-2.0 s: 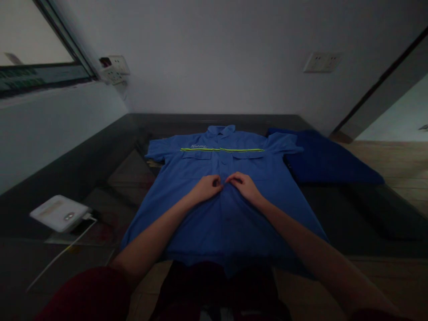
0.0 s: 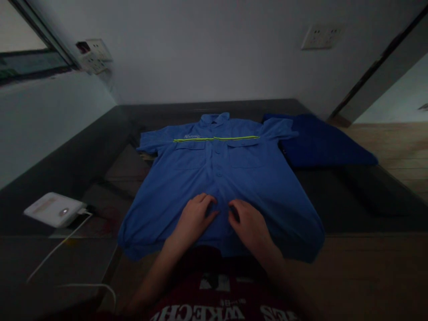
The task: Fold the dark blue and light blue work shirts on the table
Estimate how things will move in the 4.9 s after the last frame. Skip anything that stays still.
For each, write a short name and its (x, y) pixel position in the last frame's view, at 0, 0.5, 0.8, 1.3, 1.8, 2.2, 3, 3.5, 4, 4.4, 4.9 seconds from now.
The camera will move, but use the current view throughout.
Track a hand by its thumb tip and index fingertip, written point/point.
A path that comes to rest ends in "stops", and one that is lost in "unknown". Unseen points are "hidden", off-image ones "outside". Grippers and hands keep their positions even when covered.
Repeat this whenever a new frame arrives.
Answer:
left hand: (216, 211)/(217, 204) (219, 211)/(217, 209) (219, 209)/(215, 212) (218, 207)/(220, 208) (219, 205)/(220, 208) (217, 204)/(218, 207) (216, 201)/(216, 205) (215, 199)/(216, 206) (216, 201)/(217, 206) (217, 204)/(214, 210) (216, 204)/(213, 210)
right hand: (231, 210)/(226, 208) (233, 209)/(227, 207) (234, 208)/(228, 205) (232, 207)/(224, 203) (230, 203)/(221, 203) (224, 201)/(219, 202) (222, 202)/(219, 205) (222, 202)/(218, 206) (221, 201)/(219, 203) stops

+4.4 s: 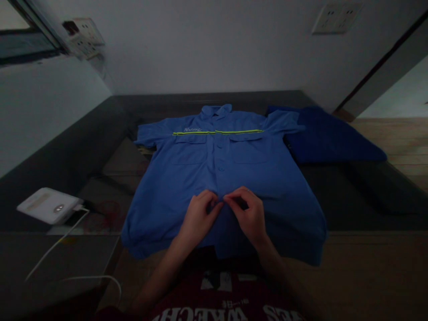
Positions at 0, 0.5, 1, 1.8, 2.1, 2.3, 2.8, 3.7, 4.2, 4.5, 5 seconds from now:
left hand: (220, 202)/(217, 208) (219, 202)/(216, 208) (219, 201)/(216, 209) (213, 209)/(216, 191) (213, 199)/(215, 183) (213, 199)/(214, 184) (211, 209)/(214, 205) (233, 233)/(224, 236) (224, 216)/(223, 220) stops
right hand: (226, 197)/(226, 201) (225, 197)/(224, 201) (234, 198)/(227, 189) (232, 208)/(228, 191) (233, 197)/(228, 182) (220, 233)/(220, 218) (230, 221)/(229, 222) (238, 209)/(240, 214) (235, 216)/(233, 215) (236, 216)/(234, 218) (236, 213)/(230, 212)

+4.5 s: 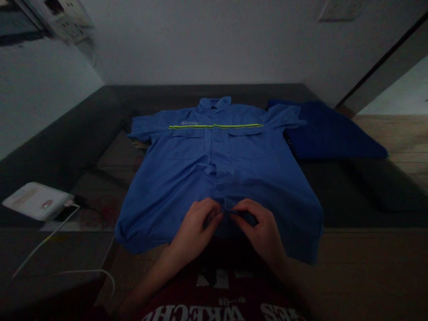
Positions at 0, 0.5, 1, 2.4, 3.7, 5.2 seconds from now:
left hand: (221, 214)/(220, 219) (220, 214)/(220, 218) (219, 213)/(219, 218) (219, 211)/(214, 224) (220, 216)/(217, 222) (158, 247)/(155, 227)
right hand: (232, 213)/(230, 215) (232, 210)/(226, 209) (233, 210)/(223, 211) (226, 216)/(223, 222) (227, 210)/(229, 215) (290, 249)/(287, 232)

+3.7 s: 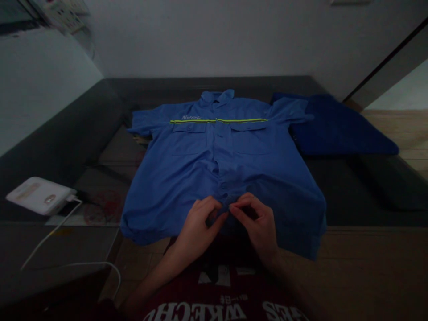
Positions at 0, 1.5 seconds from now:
left hand: (223, 212)/(220, 218) (161, 242)/(158, 222)
right hand: (231, 207)/(233, 211) (294, 246)/(292, 229)

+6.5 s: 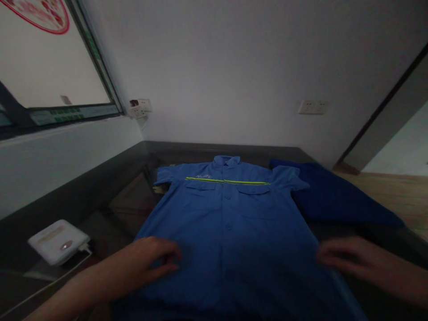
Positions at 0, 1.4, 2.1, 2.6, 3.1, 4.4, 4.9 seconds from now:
light blue work shirt: (227, 218) (226, 211) (225, 210) (229, 221) (226, 219) (227, 214) (224, 212)
left hand: (177, 264)/(181, 266) (235, 235)/(246, 228) (235, 234)/(244, 227) (173, 169)/(174, 165) unknown
right hand: (319, 257)/(321, 253) (223, 154)/(223, 153) (211, 160)/(213, 156) (203, 172)/(206, 167) (199, 172)/(202, 168) (278, 160)/(277, 162) (296, 179)/(302, 188)

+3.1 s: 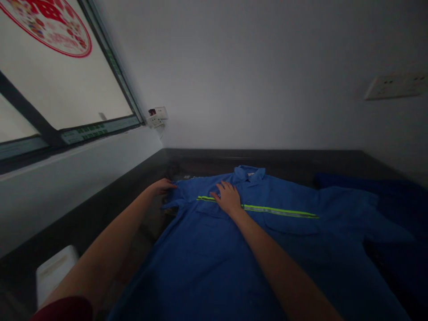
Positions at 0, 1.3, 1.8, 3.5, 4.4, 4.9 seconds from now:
light blue work shirt: (249, 265) (250, 261) (245, 255) (247, 252) stops
right hand: (212, 192)/(217, 185) (336, 183)/(334, 184) (377, 218)/(394, 239) (263, 164)/(264, 172) (271, 182)/(266, 175) (263, 180)/(268, 180)

